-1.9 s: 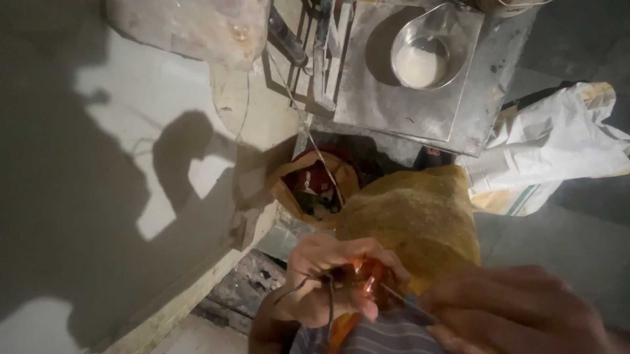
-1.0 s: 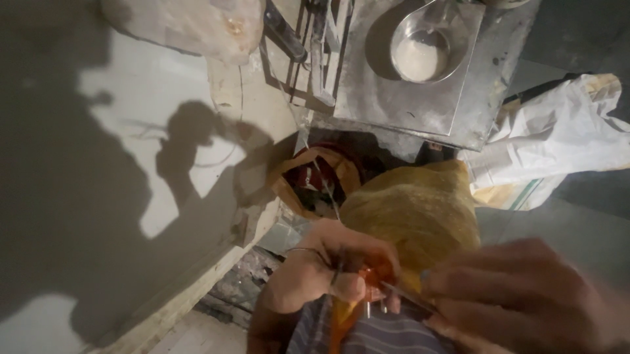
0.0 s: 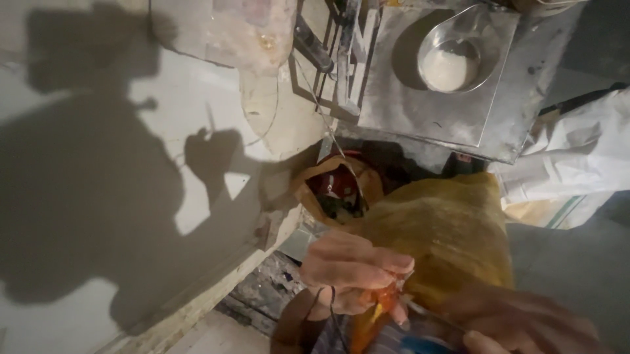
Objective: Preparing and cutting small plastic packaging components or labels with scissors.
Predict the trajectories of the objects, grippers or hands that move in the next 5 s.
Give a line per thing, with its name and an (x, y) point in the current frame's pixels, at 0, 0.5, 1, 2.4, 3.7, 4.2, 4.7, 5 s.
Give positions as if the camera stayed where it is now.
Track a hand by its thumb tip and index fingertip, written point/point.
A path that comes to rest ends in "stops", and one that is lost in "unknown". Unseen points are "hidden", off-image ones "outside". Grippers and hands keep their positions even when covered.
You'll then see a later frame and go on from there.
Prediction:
orange electrical plug: (385, 296) (388, 293) (382, 287) (366, 294) (394, 270) (393, 267) (382, 270) (394, 289)
blue-handled scissors: (448, 332) (430, 333) (425, 324) (444, 333) (443, 313) (448, 297) (459, 308) (447, 322)
thin black power cord: (332, 295) (328, 302) (325, 309) (324, 289) (352, 272) (349, 252) (344, 262) (351, 282)
left hand: (368, 301)/(383, 279) (386, 289)/(388, 288) (368, 288)/(371, 277) (362, 303)/(369, 264) (378, 292)/(383, 264) (386, 291)/(398, 267) (376, 296)/(390, 250) (364, 300)/(407, 264)
right hand: (469, 322)/(466, 310) (444, 326)/(446, 323) (439, 324)/(447, 326) (480, 323)/(472, 322) (457, 325)/(454, 324) (458, 328)/(451, 304) (485, 330)/(460, 301) (478, 337)/(472, 309)

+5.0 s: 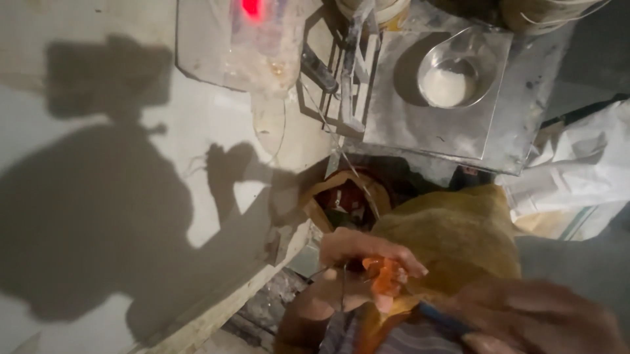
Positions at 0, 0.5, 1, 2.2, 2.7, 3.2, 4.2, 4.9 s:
orange electrical plug: (384, 274) (393, 288) (391, 288) (389, 275) (386, 282) (399, 294) (401, 284) (408, 282)
blue-handled scissors: (448, 320) (444, 326) (444, 323) (447, 297) (443, 310) (449, 328) (477, 315) (510, 313)
thin black power cord: (345, 269) (351, 278) (350, 284) (349, 277) (345, 283) (361, 290) (362, 286) (369, 265)
left hand: (356, 284)/(396, 253) (396, 300)/(405, 269) (397, 296)/(403, 266) (393, 297)/(410, 285) (393, 300)/(396, 259) (408, 297)/(416, 270) (375, 303)/(401, 267) (395, 288)/(417, 295)
right hand: (478, 332)/(471, 306) (463, 337)/(449, 307) (458, 338)/(452, 304) (477, 339)/(438, 305) (460, 311)/(465, 299) (478, 326)/(462, 307) (473, 328)/(438, 296) (533, 330)/(432, 288)

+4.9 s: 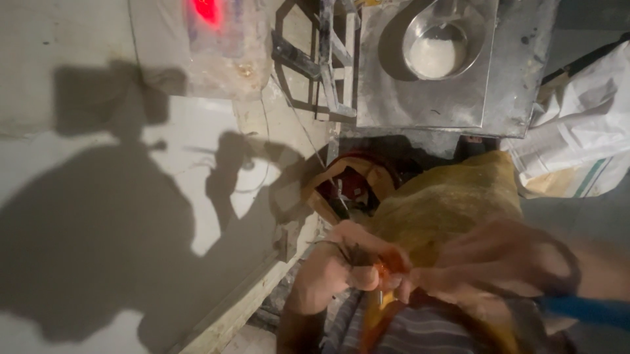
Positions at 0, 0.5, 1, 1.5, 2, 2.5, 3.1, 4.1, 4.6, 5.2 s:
orange electrical plug: (388, 271) (384, 283) (386, 298) (381, 307) (376, 293) (370, 289) (373, 271) hidden (363, 325) outside
blue-handled scissors: (492, 301) (464, 305) (454, 323) (448, 334) (462, 328) (453, 327) (479, 312) hidden (504, 332) (503, 341)
thin black power cord: (346, 256) (339, 282) (338, 299) (337, 309) (339, 304) (337, 298) (339, 277) hidden (331, 335) outside
left hand: (372, 279)/(400, 282) (358, 283)/(384, 254) (378, 295)/(387, 279) (381, 295)/(387, 289) (386, 300)/(386, 279) (381, 300)/(381, 263) (371, 297)/(375, 262) (346, 237)/(350, 207) (365, 330)/(367, 293) outside
right hand: (514, 321)/(414, 275) (473, 301)/(462, 296) (473, 317)/(450, 297) (421, 277)/(426, 279) (456, 282)/(452, 265) (441, 319)/(426, 298) (493, 336)/(438, 300) unknown

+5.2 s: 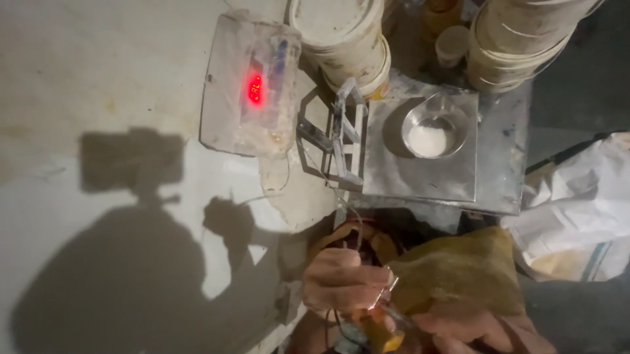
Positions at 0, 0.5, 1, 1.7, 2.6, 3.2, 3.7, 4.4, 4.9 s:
orange electrical plug: (378, 307) (370, 298) (372, 278) (377, 272) (380, 295) (383, 281) (391, 293) (368, 308) (386, 330)
blue-handled scissors: (433, 337) (428, 352) (484, 330) (467, 328) outside (447, 317) (461, 331) outside outside
thin black power cord: (335, 316) (337, 309) (340, 286) (353, 265) (347, 291) (356, 288) (360, 279) (334, 304) hidden
left hand: (388, 317)/(377, 293) (359, 308)/(375, 285) (367, 298)/(380, 266) (378, 294)/(378, 282) (376, 298)/(391, 272) (395, 307)/(404, 275) (382, 303)/(395, 295) (373, 302)/(388, 327) (380, 335)/(386, 321)
right hand: (362, 277)/(373, 280) (431, 336)/(428, 316) (442, 327)/(417, 303) (427, 313)/(414, 292) (448, 329)/(443, 315) (430, 342)/(428, 317) (436, 334)/(426, 317) (461, 346)/(456, 334) (446, 342)/(440, 340)

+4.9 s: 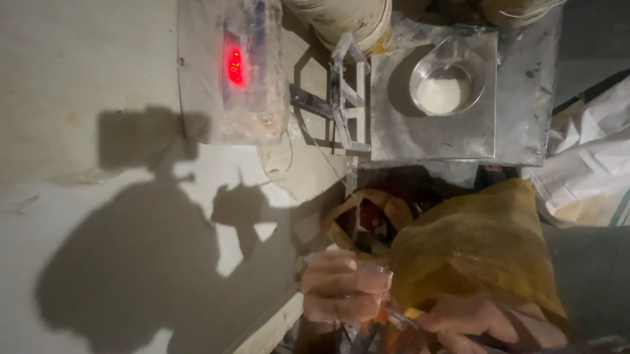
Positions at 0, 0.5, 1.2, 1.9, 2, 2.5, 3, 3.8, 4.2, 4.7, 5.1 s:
orange electrical plug: (380, 313) (379, 308) (378, 302) (381, 273) (384, 277) (380, 253) (379, 267) (377, 264) (387, 251) (397, 237) (466, 262)
blue-handled scissors: (438, 336) (449, 327) (460, 345) (481, 329) (479, 323) (478, 308) (460, 321) (470, 322) (507, 325) (556, 329) (588, 280)
thin black power cord: hidden hidden (346, 318) (348, 275) (351, 272) (353, 251) (348, 264) (344, 268) (366, 267) (400, 266) (434, 265)
left hand: (374, 319)/(379, 304) (394, 298)/(380, 298) (381, 304)/(384, 285) (373, 290)/(391, 266) (361, 285)/(393, 275) (373, 267)/(386, 238) (366, 282)/(392, 250) (377, 278)/(387, 260) (377, 283)/(384, 273) (403, 254)/(417, 234) (472, 287)/(478, 230)
right hand: (443, 321)/(436, 317) (446, 312)/(437, 305) (450, 341)/(430, 323) (430, 321)/(417, 297) (431, 316)/(421, 301) (472, 336)/(449, 311) (457, 305)/(443, 296) (437, 314)/(423, 287) (449, 326)/(419, 302) (490, 311)/(478, 286) (604, 263)/(571, 252)

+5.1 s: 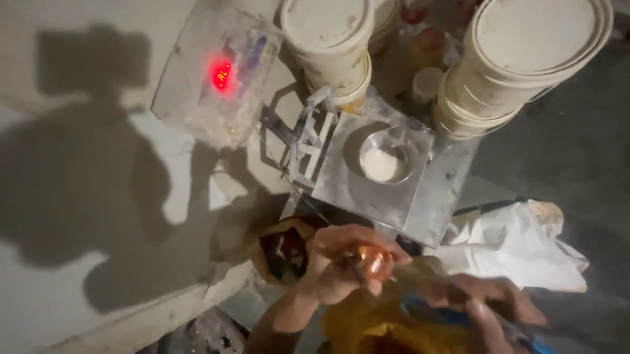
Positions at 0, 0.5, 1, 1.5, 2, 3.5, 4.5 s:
orange electrical plug: (374, 263) (386, 242) (395, 245) (403, 250) (398, 243) (380, 213) (348, 210)
blue-handled scissors: (463, 313) (473, 286) (460, 280) (460, 275) (454, 278) (405, 216) (376, 188)
thin black power cord: (349, 261) (358, 247) (357, 262) (355, 259) (363, 259) hidden (341, 219)
left hand: (373, 283)/(389, 240) (390, 267)/(394, 230) (395, 253)/(391, 232) (395, 256)/(392, 238) (399, 255)/(402, 234) (378, 214)/(380, 208) (346, 210)/(347, 207)
right hand: (475, 299)/(457, 290) (424, 282)/(430, 251) (421, 259)/(427, 241) (422, 261)/(423, 249) (413, 261)/(414, 250) (388, 217)/(387, 211) (388, 183)/(387, 182)

